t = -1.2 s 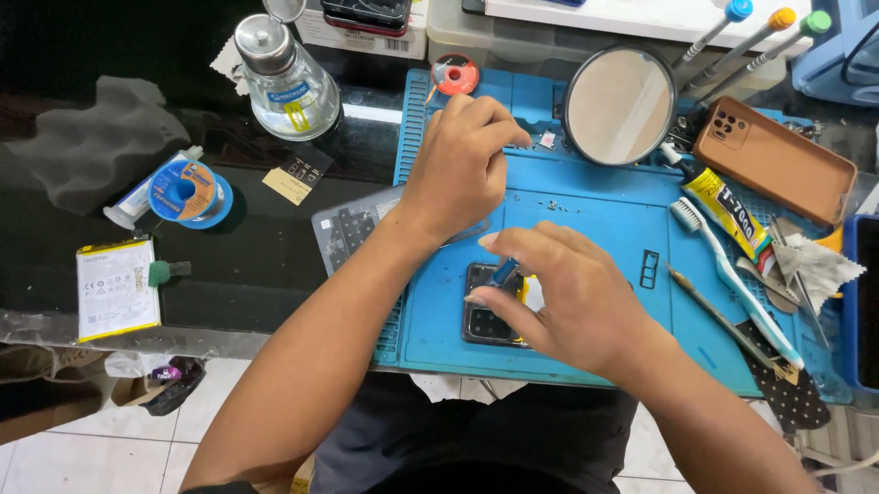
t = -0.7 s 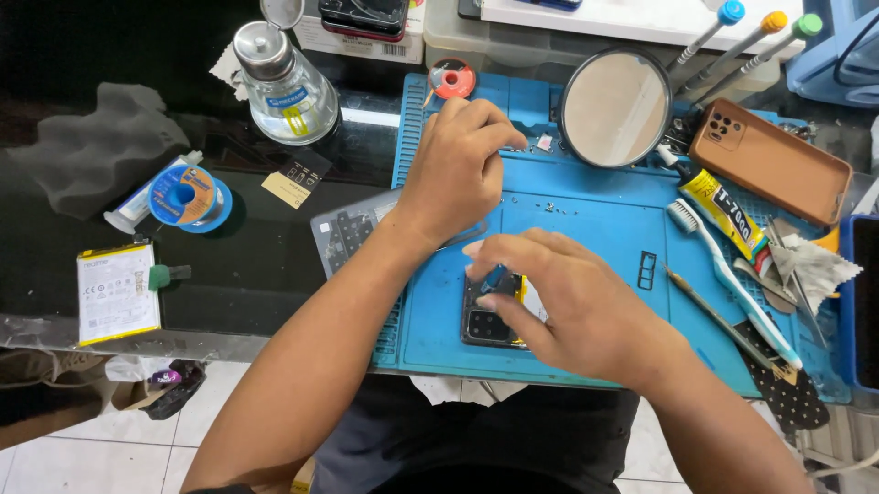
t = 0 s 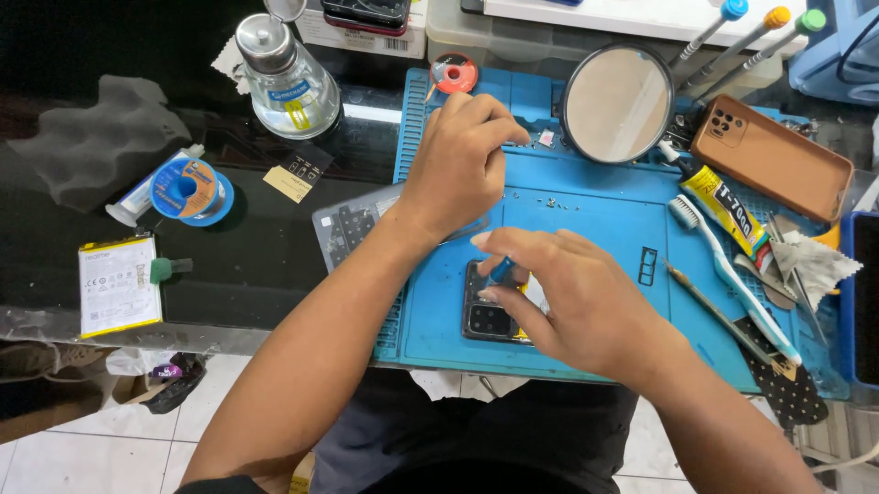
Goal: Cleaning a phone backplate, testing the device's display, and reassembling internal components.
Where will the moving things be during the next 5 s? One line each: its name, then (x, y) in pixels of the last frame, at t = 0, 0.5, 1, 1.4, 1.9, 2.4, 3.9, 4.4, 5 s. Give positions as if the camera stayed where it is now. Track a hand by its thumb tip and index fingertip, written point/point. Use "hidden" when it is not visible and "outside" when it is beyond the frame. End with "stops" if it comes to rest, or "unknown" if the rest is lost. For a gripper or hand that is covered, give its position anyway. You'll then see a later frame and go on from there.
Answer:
blue precision screwdriver: (500, 270) (500, 268) (503, 266) (497, 270) (508, 254) (629, 152) (527, 237) (523, 240) (519, 250)
right hand: (487, 294)/(486, 244) (481, 294)/(482, 242) (475, 292)/(485, 239) (484, 295)/(478, 242) (486, 283)/(504, 210) (585, 170)/(677, 96) (494, 268)/(542, 183) (491, 275)/(533, 189) (489, 284)/(529, 205)

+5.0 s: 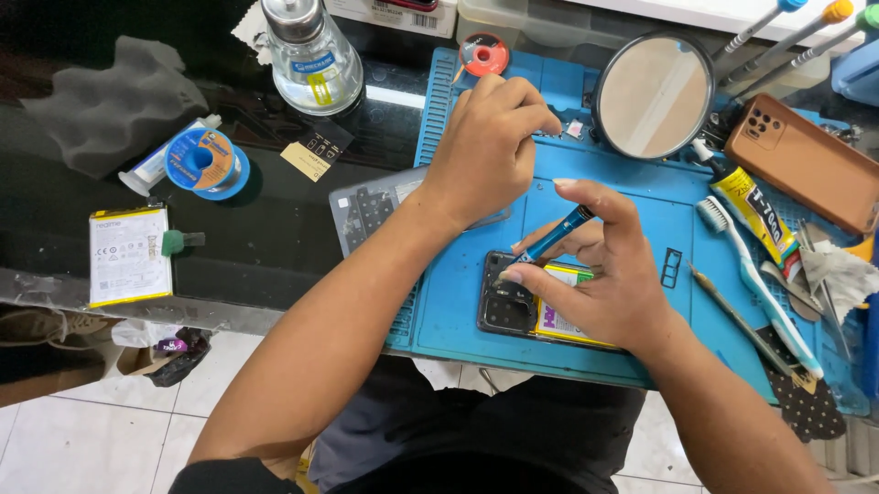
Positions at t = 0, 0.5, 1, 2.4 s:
blue precision screwdriver: (547, 242) (542, 257) (512, 278) hidden
right hand: (511, 275)/(561, 195) (516, 288)/(560, 217) (501, 306)/(506, 243) (500, 287)/(488, 253)

